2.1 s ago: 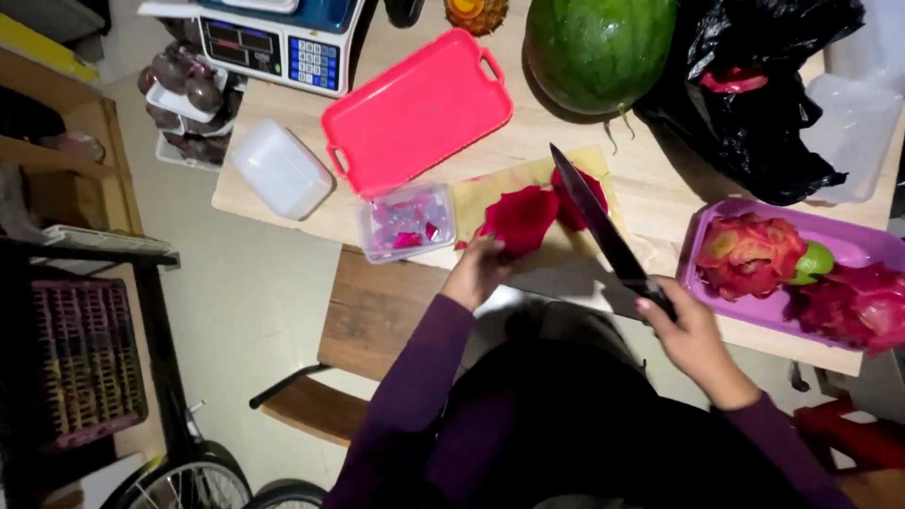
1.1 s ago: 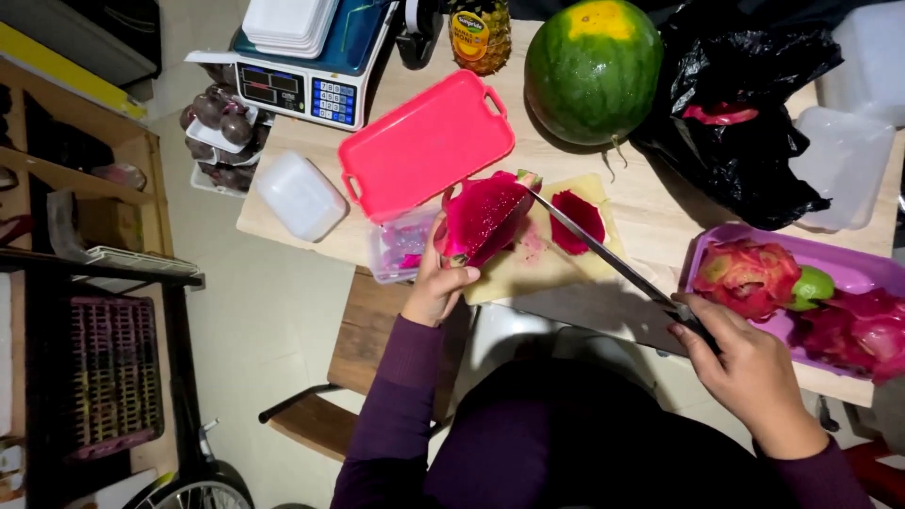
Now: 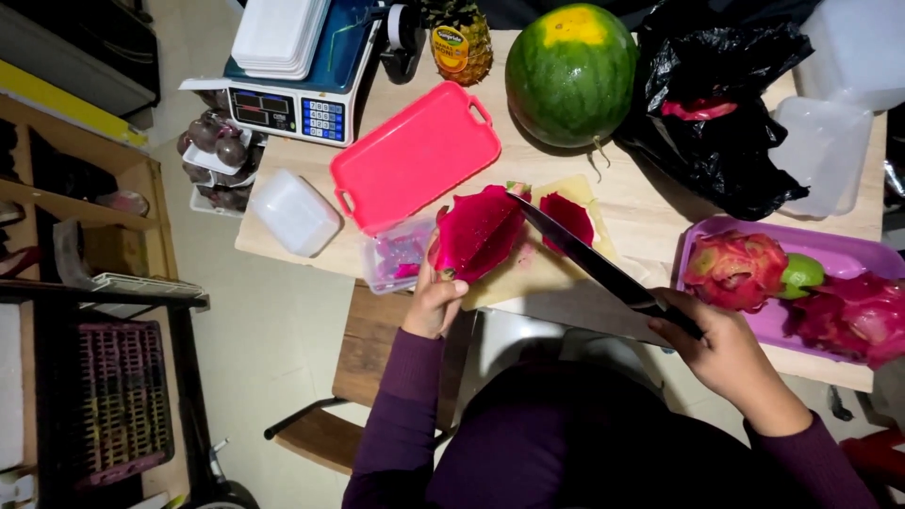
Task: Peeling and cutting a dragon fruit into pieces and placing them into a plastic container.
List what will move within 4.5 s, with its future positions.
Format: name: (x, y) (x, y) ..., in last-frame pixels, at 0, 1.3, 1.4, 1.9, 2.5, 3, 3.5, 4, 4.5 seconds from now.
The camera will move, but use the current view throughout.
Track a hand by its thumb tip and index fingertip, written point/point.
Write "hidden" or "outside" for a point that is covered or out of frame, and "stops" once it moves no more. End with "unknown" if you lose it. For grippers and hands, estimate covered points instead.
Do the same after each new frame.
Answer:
large kitchen knife with black handle: (601, 270) (580, 178) (575, 185) (580, 186) (596, 175) (568, 258) (546, 275) (541, 287) (623, 293)
large red dragon fruit wedge: (479, 232) (517, 276) (520, 278) (523, 287) (516, 261) (462, 241) (446, 237) (454, 244) (441, 251)
left hand: (467, 285)/(458, 212) (473, 266)/(496, 239) (475, 269)/(497, 240) (473, 269)/(505, 245) (424, 243)/(478, 236) (399, 222)/(443, 203) (384, 215)/(432, 198) (393, 222)/(431, 204) (380, 238)/(431, 218)
right hand: (655, 327)/(654, 295) (561, 287)/(573, 258) (567, 291)/(572, 263) (574, 302)/(576, 265) (573, 283)/(581, 250) (628, 322)/(615, 282) (629, 338)/(597, 287) (614, 338)/(577, 293) (698, 351)/(663, 283)

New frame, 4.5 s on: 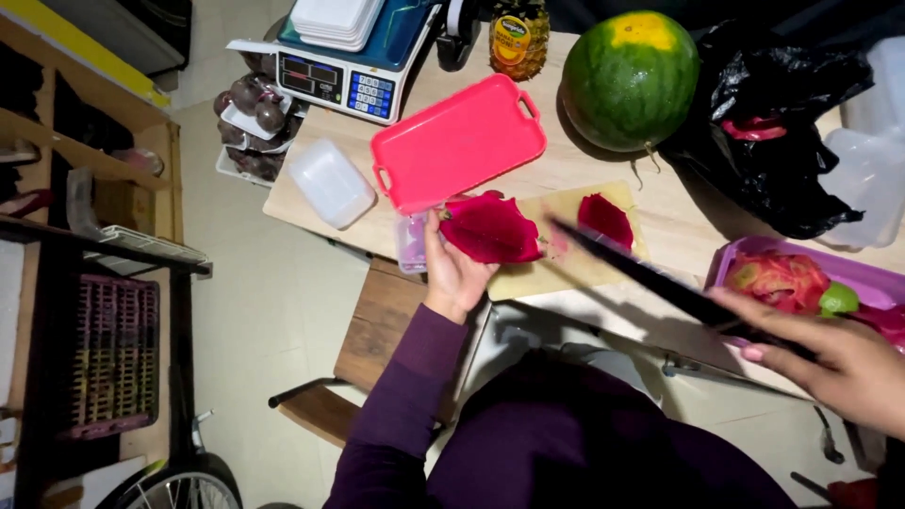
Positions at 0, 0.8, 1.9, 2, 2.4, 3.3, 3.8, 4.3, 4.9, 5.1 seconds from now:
large kitchen knife with black handle: (672, 291) (532, 255) (493, 273) (495, 275) (493, 261) (479, 280) (483, 284) (493, 271) (473, 283) (474, 284)
large red dragon fruit wedge: (491, 229) (454, 221) (425, 245) (425, 248) (412, 250) (398, 234) (400, 234) (406, 234) (395, 231) (396, 229)
left hand: (433, 208)/(484, 196) (443, 246)/(424, 227) (412, 255)/(406, 248) (412, 253)/(407, 248) (404, 254)/(396, 248) (397, 266)/(378, 242) (405, 263)/(384, 242) (412, 247)/(395, 243) (356, 250)/(372, 238) (357, 248)/(372, 233)
right hand: (744, 354)/(715, 285) (574, 311)/(564, 266) (528, 302)/(515, 284) (530, 303)/(512, 279) (540, 298)/(524, 272) (537, 316)/(514, 285) (536, 312)/(513, 283) (541, 304)/(512, 276) (539, 319)/(514, 291) (540, 320)/(513, 290)

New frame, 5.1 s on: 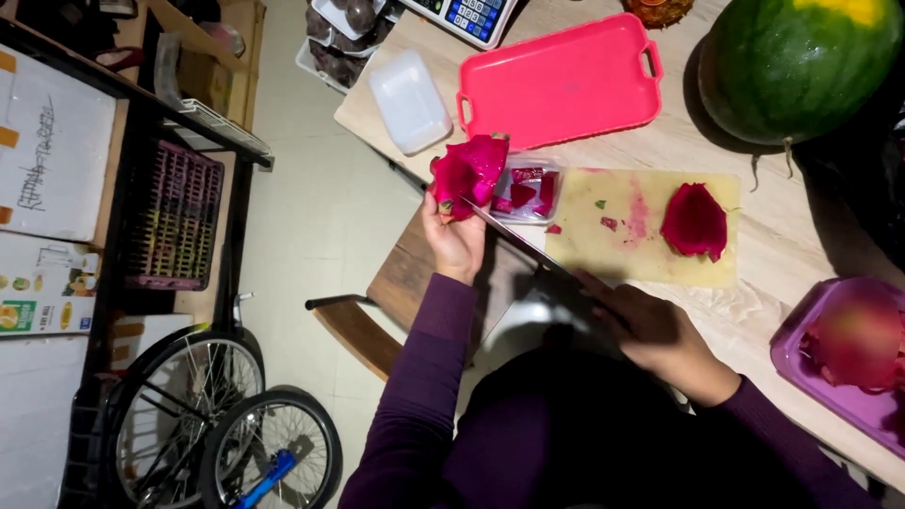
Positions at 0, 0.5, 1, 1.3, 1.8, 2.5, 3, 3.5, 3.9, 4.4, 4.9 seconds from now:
large kitchen knife with black handle: (536, 254) (539, 259) (558, 245) (559, 232) (558, 245) (592, 257) (630, 243) (640, 245) (646, 248) (643, 238) (633, 210)
large red dragon fruit wedge: (468, 175) (474, 180) (474, 185) (473, 183) (476, 183) (492, 191) (489, 232) (495, 248) (497, 256) (504, 242) (508, 200)
left hand: (424, 185)/(442, 174) (453, 183)/(454, 172) (465, 177)/(461, 182) (429, 182)/(452, 182) (433, 190)/(448, 181) (436, 194)/(469, 178) (474, 175)/(493, 197) (501, 181)/(516, 206) (511, 193)/(530, 204) (516, 188)/(529, 201) (499, 152)/(509, 162)
right hand: (596, 310)/(575, 271) (597, 306)/(578, 269) (606, 304)/(584, 259) (617, 286)/(599, 257) (615, 302)/(604, 274) (649, 315)/(637, 286) (726, 288)/(687, 247) (746, 289)/(703, 245) (747, 283)/(700, 242) (736, 265)/(687, 230) (707, 221)/(666, 201)

